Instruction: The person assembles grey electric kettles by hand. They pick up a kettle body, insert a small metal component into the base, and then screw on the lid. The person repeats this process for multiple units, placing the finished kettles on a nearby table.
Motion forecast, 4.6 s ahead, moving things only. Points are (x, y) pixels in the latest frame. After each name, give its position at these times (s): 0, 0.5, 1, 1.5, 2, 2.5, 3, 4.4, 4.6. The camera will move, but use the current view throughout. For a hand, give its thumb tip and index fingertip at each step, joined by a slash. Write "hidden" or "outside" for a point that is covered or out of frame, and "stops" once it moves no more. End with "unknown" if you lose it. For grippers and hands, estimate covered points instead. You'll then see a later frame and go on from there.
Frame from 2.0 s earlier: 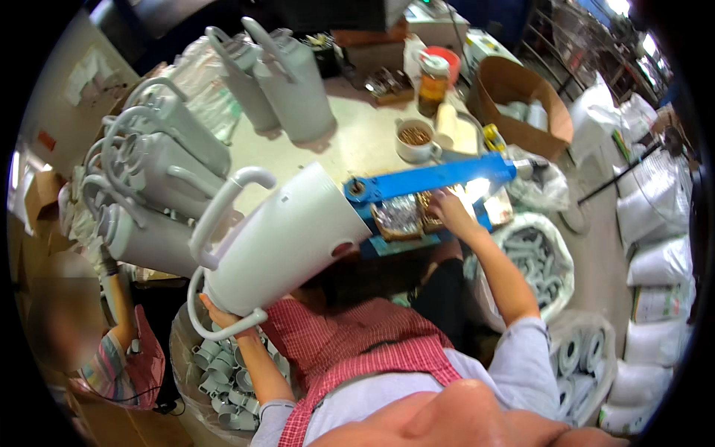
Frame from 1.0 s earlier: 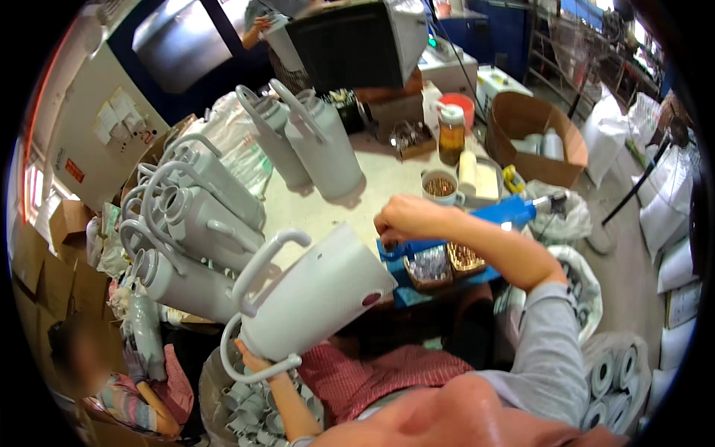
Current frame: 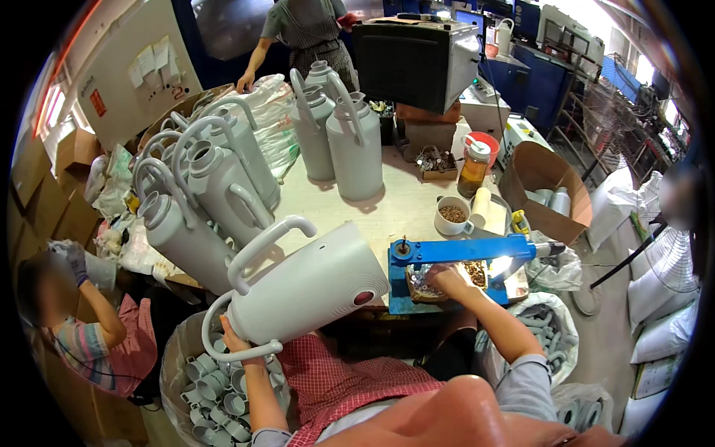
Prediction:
grey kettle body: (307, 288) (308, 296) (323, 297) (332, 294) (367, 261) (357, 262) (355, 264) (298, 275) (306, 314)
left hand: (219, 315)/(235, 306) (221, 322)/(238, 315) (229, 320)/(245, 316) (232, 310)/(250, 305) (273, 275)/(292, 278) (268, 272)/(284, 290) (270, 269)/(287, 282) (225, 292)/(233, 285) (217, 327)/(224, 315)
right hand: (430, 277)/(429, 276) (445, 278)/(447, 274) (430, 246)/(424, 237) (422, 246)/(422, 229) (442, 265)/(447, 262) (409, 227)/(401, 207) (408, 240)/(405, 219) (585, 414)/(601, 409) (591, 382)/(600, 370)

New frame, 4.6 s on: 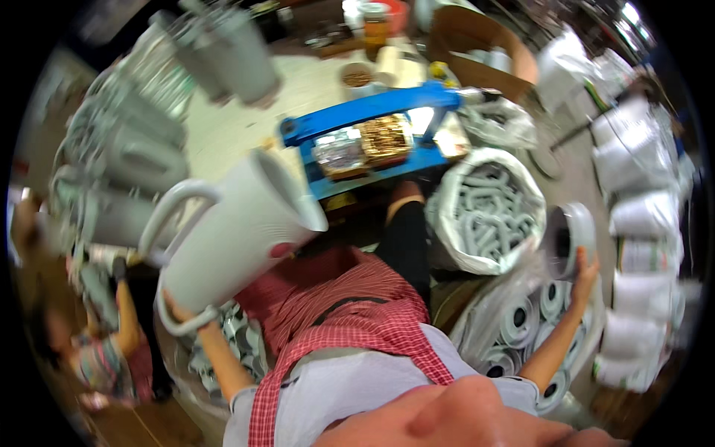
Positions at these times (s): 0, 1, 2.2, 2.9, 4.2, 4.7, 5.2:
grey kettle body: (240, 237) (224, 273) (135, 209) (129, 217) stops
grey kettle body: (240, 58) (240, 58) (240, 58) (193, 94) (276, 258) (274, 264) (279, 269)
round grey base cap: (570, 238) (294, 200) (196, 226) (188, 232) stops
small brass screw: hidden hidden hidden hidden (316, 140) (279, 124) (281, 122)
left hand: (171, 290)/(173, 275) (152, 308)/(159, 309) (116, 241)/(110, 247) (143, 256)/(143, 242) (179, 212)/(209, 205) (171, 227)/(199, 218) (197, 252)/(200, 248)
right hand: (572, 252)/(579, 238) (280, 214)/(282, 209) (134, 198)/(136, 186) (153, 55)/(155, 42) (332, 129)/(326, 123) (290, 118)/(296, 114) (333, 146)/(330, 139)

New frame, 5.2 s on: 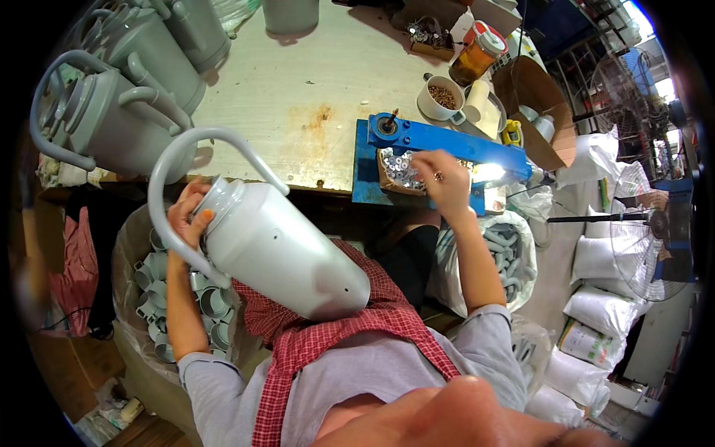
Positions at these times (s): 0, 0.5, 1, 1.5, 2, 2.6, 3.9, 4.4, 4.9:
grey kettle body: (287, 251) (269, 234) (265, 199) (398, 140) (422, 140) (397, 146) (416, 138) stops
grey plastic side handle: hidden hidden hidden hidden hidden hidden (449, 96) (436, 103) (433, 103)
left hand: (213, 213)/(211, 203) (154, 228)/(169, 236) (154, 235)/(170, 219) (269, 138)/(284, 137) (322, 127)/(335, 124) (285, 113)/(302, 113) (363, 154)/(353, 131) (367, 155)/(355, 126) (371, 153)/(358, 122)
right hand: (413, 161)/(413, 151) (421, 165)/(418, 159) (413, 126)/(413, 106) (482, 186)/(487, 177) (501, 191)/(505, 183) (501, 242)/(507, 237) (478, 174)/(450, 162) (433, 114)/(425, 89) (426, 120)/(420, 94)

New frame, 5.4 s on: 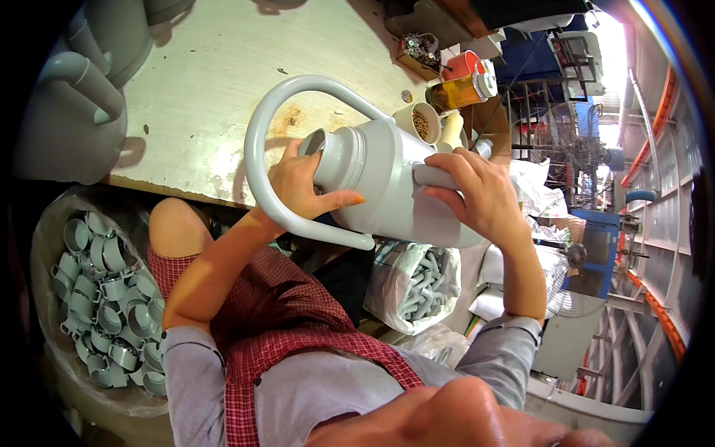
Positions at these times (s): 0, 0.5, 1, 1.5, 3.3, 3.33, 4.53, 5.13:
grey kettle body: (397, 184) (397, 187) (410, 184) (239, 156) (215, 207) (215, 210) (216, 202) (225, 196)
grey plastic side handle: (438, 177) (441, 177) (434, 164) (214, 86) (154, 147) (150, 151) (145, 136) (164, 130)
left hand: (358, 203)/(335, 158) (359, 205)/(338, 162) (360, 183)/(341, 147) (108, 183)/(123, 171) (89, 286)/(100, 254) (88, 290)/(99, 258) (95, 278)/(108, 250) (99, 268)/(116, 241)
right hand: (432, 191)/(439, 167) (431, 191)/(436, 165) (441, 176)/(424, 174) (474, 222)/(485, 223) (404, 178)/(408, 171) (402, 188)/(407, 180) (363, 197)/(361, 190) (366, 198)/(366, 192)

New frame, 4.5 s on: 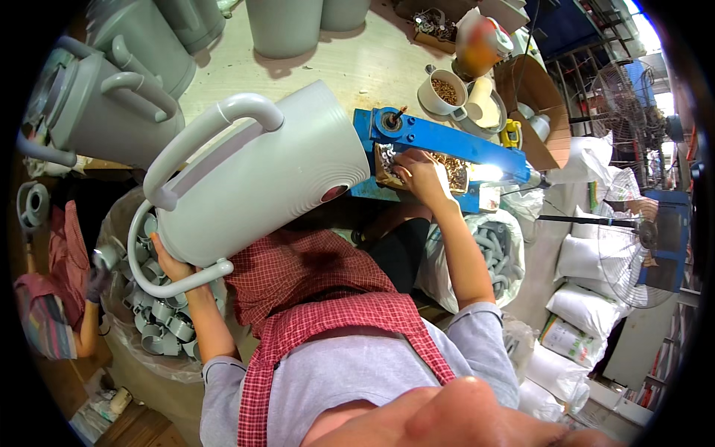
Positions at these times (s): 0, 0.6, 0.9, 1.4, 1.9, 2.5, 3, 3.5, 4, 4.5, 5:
grey kettle body: (263, 179) (269, 173) (267, 173) (270, 178) (274, 174) (266, 185) (270, 169) (335, 134) (337, 141) (333, 141) (327, 142)
grey plastic side handle: (199, 131) (213, 124) (207, 126) (213, 129) (217, 127) (253, 162) (226, 89) (308, 64) (319, 69) (338, 79) (329, 93)
left hand: (154, 236)/(169, 217) (158, 227)/(176, 210) (157, 228)/(175, 210) (159, 231)/(176, 214) (161, 227)/(180, 212) (145, 228)/(166, 212) (119, 202)/(144, 186) (184, 150)/(209, 140) (196, 149)/(216, 144) (197, 136)/(217, 133) (205, 142)/(222, 146)
right hand: (399, 167)/(398, 161) (403, 167)/(402, 162) (411, 166)/(412, 162) (421, 166)/(422, 162) (434, 122)/(433, 113) (359, 167)/(361, 112) (343, 84)/(327, 41) (399, 73)/(398, 26) (390, 76)/(390, 35) (402, 112)/(391, 75) (398, 116)/(399, 79)

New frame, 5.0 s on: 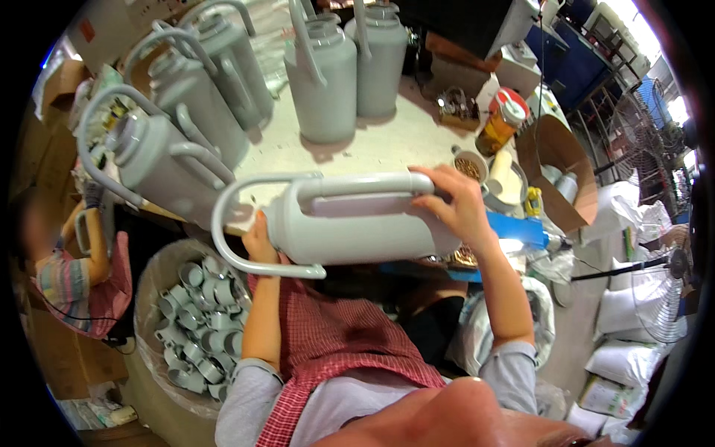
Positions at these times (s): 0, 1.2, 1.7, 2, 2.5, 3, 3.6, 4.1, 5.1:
grey kettle body: (363, 223) (304, 195) (346, 269) (351, 276) (315, 311) (284, 324) (226, 362) (252, 138) (192, 104)
round grey base cap: hidden hidden hidden (514, 314) (424, 283) (393, 286) (333, 347) (271, 199) (212, 146)
grey plastic side handle: (363, 183) (277, 155) (332, 231) (314, 230) (270, 253) (248, 304) (271, 420) (278, 144) (201, 105)
left hand: (260, 212)/(275, 218) (270, 210)/(283, 210) (235, 252)/(256, 251) (246, 276)/(261, 263) (201, 309)/(216, 301) (166, 336)/(176, 318) (156, 357)/(160, 347) (193, 212)/(158, 202) (183, 191)/(161, 190)
right hand: (419, 202)/(419, 170) (499, 316)/(523, 304) (519, 417)/(535, 409) (505, 350)/(535, 326) (407, 338)/(424, 290) (431, 258)/(417, 200) (320, 285)/(316, 263) (286, 149)/(297, 160) (301, 36)/(318, 20)

